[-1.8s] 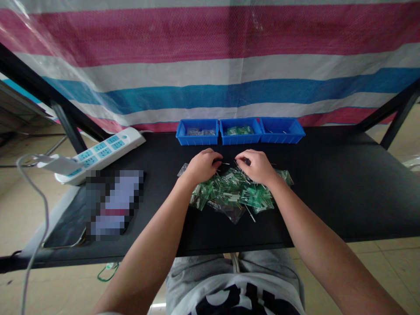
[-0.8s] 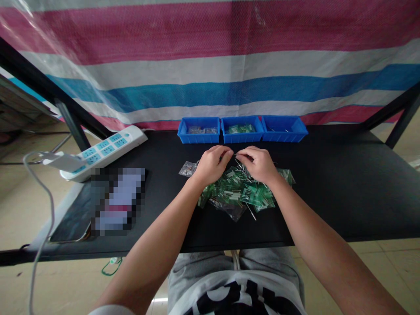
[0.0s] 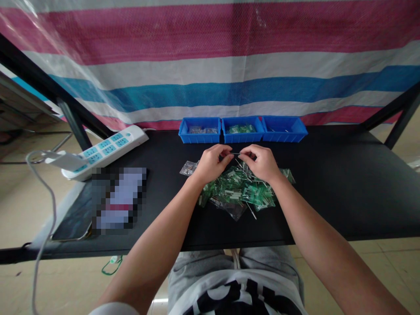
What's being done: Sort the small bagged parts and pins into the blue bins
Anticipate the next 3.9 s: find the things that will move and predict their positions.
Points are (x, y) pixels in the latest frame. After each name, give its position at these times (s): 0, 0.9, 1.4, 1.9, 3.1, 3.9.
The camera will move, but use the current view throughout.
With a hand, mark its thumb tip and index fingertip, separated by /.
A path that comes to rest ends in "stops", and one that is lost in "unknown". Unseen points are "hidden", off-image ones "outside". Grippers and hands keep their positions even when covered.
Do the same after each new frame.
thin metal pin: (236, 154) (273, 130) hidden hidden hidden hidden
thin metal pin: hidden hidden (216, 165) (220, 165) (235, 152) (236, 156)
left hand: (232, 156)/(232, 152) (222, 155)/(227, 154) (209, 161)/(217, 160) (214, 162)/(216, 165) (231, 151)/(230, 157) (233, 155)/(231, 163)
right hand: (239, 156)/(239, 157) (278, 125)/(277, 126) (245, 153)/(243, 155) (243, 155)/(240, 157) (239, 153)/(238, 149) (238, 157)/(240, 159)

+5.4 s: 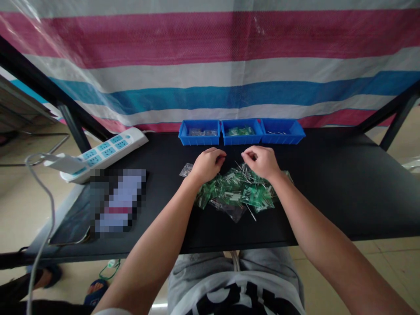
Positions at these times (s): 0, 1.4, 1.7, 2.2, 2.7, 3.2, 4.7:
thin metal pin: hidden (236, 160) (234, 157) (236, 154) (238, 152) hidden hidden
left hand: (222, 158)/(227, 157) (231, 157)/(228, 165) (231, 156)/(228, 160) (231, 154)/(229, 162) (227, 153)/(226, 148) (223, 155)/(223, 148) (220, 158)/(223, 156)
right hand: (243, 154)/(244, 158) (232, 162)/(233, 159) (237, 157)/(237, 162) (238, 156)/(237, 152) (246, 153)/(244, 154) (284, 127)/(287, 124) (264, 161)/(266, 163)

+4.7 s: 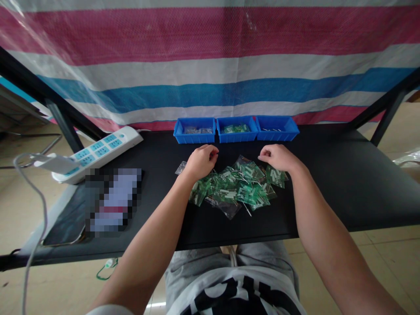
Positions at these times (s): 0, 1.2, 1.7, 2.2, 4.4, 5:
left hand: (215, 156)/(218, 154) (229, 157)/(229, 160) (229, 154)/(228, 163) (228, 155)/(227, 159) (210, 144)/(212, 146) (212, 141)/(204, 157)
right hand: (259, 158)/(261, 160) (237, 149)/(238, 154) (235, 153)/(237, 155) (233, 154)/(237, 158) (263, 129)/(261, 137) (235, 173)/(235, 175)

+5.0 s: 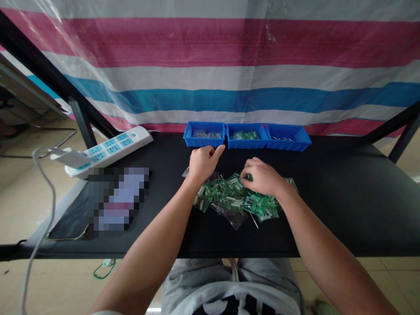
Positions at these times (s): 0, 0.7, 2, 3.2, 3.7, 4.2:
thin metal pin: hidden (249, 158) (244, 158) (239, 161) (240, 163) hidden
left hand: (222, 146)/(212, 162) (230, 154)/(230, 155) (238, 160)/(236, 165) (237, 161)/(238, 157) (236, 161)/(236, 162) (232, 154)/(229, 145)
right hand: (243, 180)/(242, 182) (248, 157)/(246, 153) (247, 156)/(248, 161) (242, 164)/(245, 165) (241, 168)/(242, 168) unknown

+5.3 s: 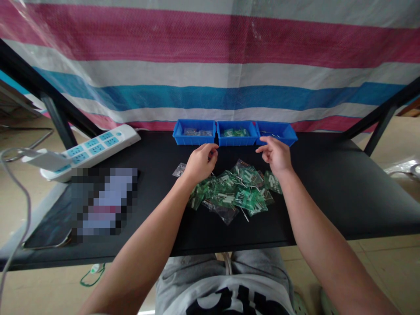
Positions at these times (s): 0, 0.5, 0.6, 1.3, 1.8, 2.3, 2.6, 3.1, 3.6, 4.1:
thin metal pin: hidden hidden hidden hidden (248, 155) (234, 156) (234, 158) (232, 155) (234, 155) (251, 143)
left hand: (215, 153)/(219, 148) (216, 157)/(221, 155) (216, 157)/(221, 155) (218, 159)/(222, 158) (223, 157)/(224, 156) (230, 159)/(228, 164) (229, 159)/(226, 161) (227, 154)/(225, 165) (227, 157)/(226, 148) (218, 155)/(218, 149)
right hand: (269, 138)/(260, 142) (240, 174)/(234, 173) (243, 173)/(235, 172) (239, 172)/(235, 172) (242, 159)/(242, 156) (238, 153)/(240, 151) (238, 151)/(239, 159) (238, 152)/(237, 158) (241, 153)/(241, 158) (259, 144)/(260, 146)

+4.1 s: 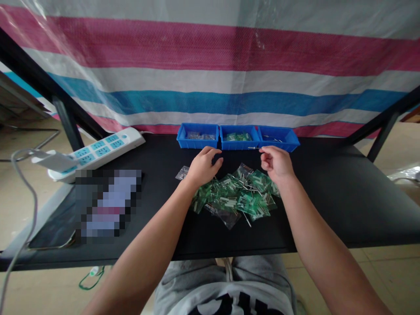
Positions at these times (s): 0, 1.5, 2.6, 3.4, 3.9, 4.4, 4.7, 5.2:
small clear bag of parts: hidden hidden (242, 165) (240, 161) (220, 146) (211, 139) stops
left hand: (222, 159)/(222, 153) (223, 166)/(225, 164) (237, 171)/(237, 164) (224, 165)/(228, 138) (211, 146)/(212, 145) (199, 125)/(197, 119) (207, 141)/(210, 134) (226, 169)/(228, 165)
right hand: (262, 148)/(263, 151) (245, 166)/(244, 168) (243, 163)/(245, 159) (240, 164)/(242, 162) (242, 163)/(240, 160) (240, 168)/(238, 167) (237, 170)/(236, 166) (233, 181)/(232, 172)

